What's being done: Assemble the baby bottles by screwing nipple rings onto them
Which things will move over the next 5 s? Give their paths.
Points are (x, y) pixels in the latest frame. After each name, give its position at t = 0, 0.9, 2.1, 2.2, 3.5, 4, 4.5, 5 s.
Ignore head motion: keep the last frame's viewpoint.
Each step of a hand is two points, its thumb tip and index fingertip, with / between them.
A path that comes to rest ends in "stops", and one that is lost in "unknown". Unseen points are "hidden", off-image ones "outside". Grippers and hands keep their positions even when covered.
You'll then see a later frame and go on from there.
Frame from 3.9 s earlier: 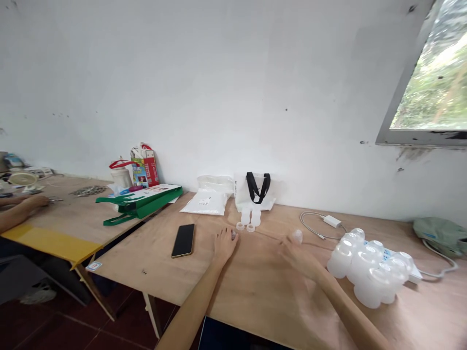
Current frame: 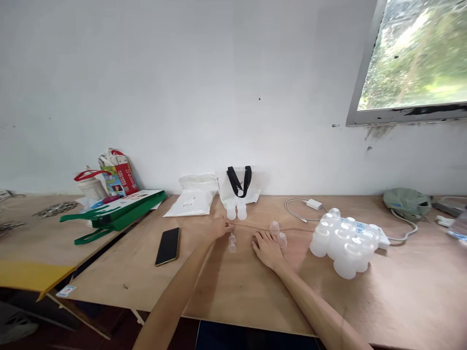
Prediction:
translucent baby bottle: (242, 211) (242, 211) (261, 224) (268, 230) (266, 239) stops
translucent baby bottle: (231, 211) (231, 211) (250, 226) (259, 228) stops
white screw ring: (238, 223) (238, 223) (238, 223) (238, 226) (242, 253) stops
left hand: (235, 225)/(230, 229) (250, 233)/(243, 236) (261, 224)/(258, 222) (265, 234)/(263, 230) (225, 251)/(225, 245) (229, 257)/(230, 254) (235, 258)/(230, 273) (234, 258)/(233, 272)
right hand: (255, 242)/(253, 238) (253, 237)/(249, 238) (240, 248)/(236, 244) (240, 249)/(235, 240) (248, 257)/(243, 258) (243, 250)/(238, 246) (246, 255)/(242, 255) (260, 273)/(254, 266)

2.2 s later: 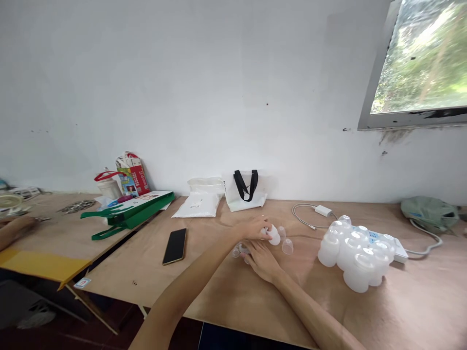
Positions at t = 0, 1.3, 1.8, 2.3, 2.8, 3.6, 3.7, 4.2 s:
translucent baby bottle: (274, 235) (271, 244) stops
white screw ring: (243, 229) (246, 257) stops
left hand: (270, 239)/(269, 235) (230, 255)/(230, 248) (234, 260)/(234, 257) (239, 262)/(235, 277) (238, 262)/(237, 275) (241, 262)/(235, 279) stops
right hand: (244, 253)/(239, 244) (253, 261)/(247, 262) (248, 254)/(242, 249) (250, 259)/(246, 259) (265, 278)/(258, 272) stops

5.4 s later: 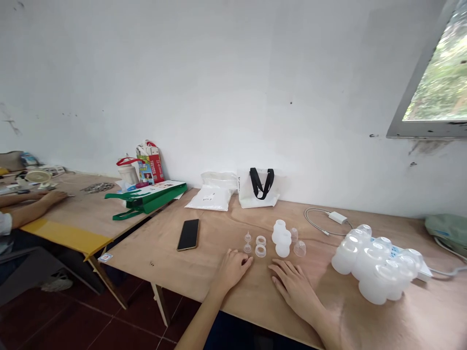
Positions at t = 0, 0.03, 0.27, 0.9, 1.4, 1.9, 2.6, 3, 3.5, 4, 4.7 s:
white screw ring: (260, 251) (260, 251) (260, 251) (260, 251) (261, 252) (268, 267) (265, 260) (269, 261) (275, 267) (276, 272) (265, 262)
clear silicone nipple: (247, 248) (247, 248) (247, 248) (250, 252) (252, 256) (254, 257) (260, 260) (266, 262) (273, 268) (273, 273) (265, 263)
left hand: (252, 257)/(245, 272) (251, 257)/(245, 272) (251, 256)/(244, 269) (251, 260)/(257, 246) (254, 261)/(259, 252) (256, 260)/(259, 258) (265, 260)/(261, 254) (269, 261)/(259, 270) (270, 277)/(263, 282) (268, 284)/(262, 284) (265, 260)/(259, 272)
right hand: (276, 277)/(268, 269) (275, 277)/(268, 269) (275, 277)/(268, 269) (276, 276)/(267, 269) (263, 276)/(256, 256) (271, 273)/(266, 272) (273, 259)/(266, 256) (269, 261)/(264, 257) (273, 266)/(273, 269) (276, 272)/(277, 274) (267, 263)/(262, 257)

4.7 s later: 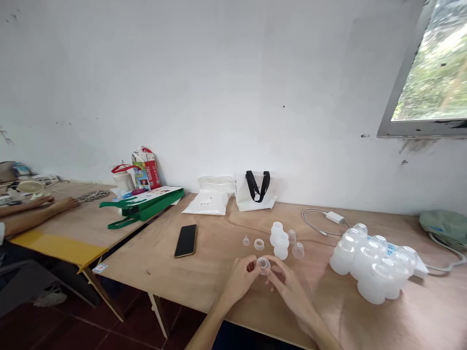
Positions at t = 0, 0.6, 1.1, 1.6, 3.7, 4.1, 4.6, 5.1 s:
translucent baby bottle: (282, 246) (282, 246) (282, 246) hidden (261, 280) (263, 291) (260, 277) (262, 274)
white screw ring: (263, 265) (273, 261) (296, 239) (292, 246) (276, 271) (282, 281) (277, 269) (277, 273)
clear silicone nipple: (263, 266) (273, 261) (297, 240) (295, 247) (284, 270) (289, 277) (284, 267) (285, 272)
left hand: (264, 263)/(258, 276) (271, 267)/(263, 275) (274, 275)/(272, 258) unknown
right hand: (265, 266)/(260, 261) (277, 259)/(266, 256) (295, 249)/(298, 231) (297, 249)/(292, 237) (284, 267)/(283, 274) (289, 271)/(284, 276) (287, 267)/(284, 267) (287, 262)/(290, 281)

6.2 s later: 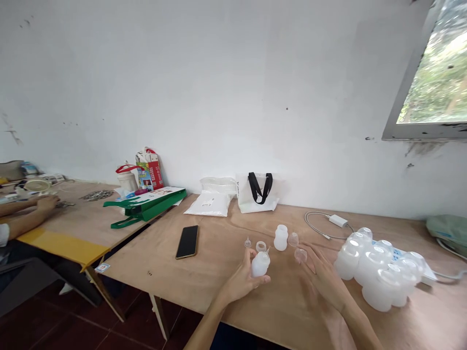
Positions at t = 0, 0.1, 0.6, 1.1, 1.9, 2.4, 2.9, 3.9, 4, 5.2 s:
translucent baby bottle: (260, 264) (262, 264) (268, 271) (255, 257) (259, 268) (264, 269) (263, 268) (263, 266) (263, 266) (279, 272)
white screw ring: (263, 258) (265, 257) (275, 263) (269, 254) (275, 265) (280, 267) (274, 262) (264, 255) (264, 255) (281, 262)
clear silicone nipple: (266, 252) (268, 250) (280, 257) (276, 252) (282, 264) (287, 266) (278, 259) (264, 249) (264, 249) (282, 256)
clear dome cap: (301, 255) (301, 255) (298, 262) (300, 248) (285, 264) (289, 266) (297, 271) (264, 250) (264, 250) (282, 257)
left hand: (270, 279)/(257, 261) (271, 276)/(260, 261) (276, 287)/(273, 270) (260, 270)/(256, 251) (265, 273)/(259, 268) (272, 281)/(264, 265) unknown
right hand: (300, 259)/(296, 246) (304, 262)/(300, 248) (301, 265)/(298, 260) (307, 252)/(302, 242) (287, 273)/(288, 267) (291, 271)/(290, 266) (300, 276)/(303, 272) (278, 280)/(270, 270) (278, 280)/(270, 270) (276, 267)/(277, 246)

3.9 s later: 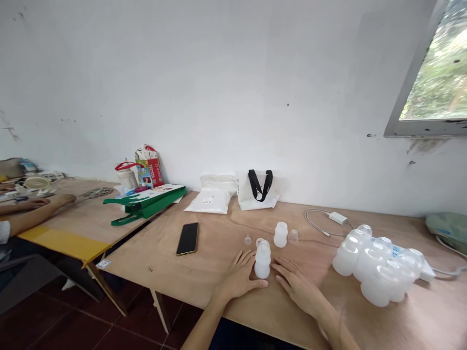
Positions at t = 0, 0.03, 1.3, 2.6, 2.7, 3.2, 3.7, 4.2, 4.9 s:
translucent baby bottle: (263, 262) (263, 262) (278, 269) (350, 276) stops
white screw ring: (263, 252) (263, 252) (280, 259) (355, 265) stops
clear silicone nipple: (263, 246) (263, 246) (281, 253) (350, 258) (356, 259) stops
clear dome cap: (263, 247) (263, 247) (281, 254) (357, 259) stops
left hand: (269, 288)/(264, 256) (268, 288)/(264, 256) (269, 280)/(272, 267) (268, 279)/(271, 267) (269, 279)/(271, 267) (268, 279)/(270, 266) (268, 279)/(270, 266) (268, 279)/(269, 266) (249, 248)/(251, 238)
right hand: (278, 276)/(270, 266) (277, 277)/(269, 266) (276, 264)/(277, 242) (308, 260)/(302, 255) (288, 268)/(282, 267) (273, 277)/(266, 268) (273, 277)/(265, 268) (273, 277)/(266, 268) (271, 273)/(262, 263)

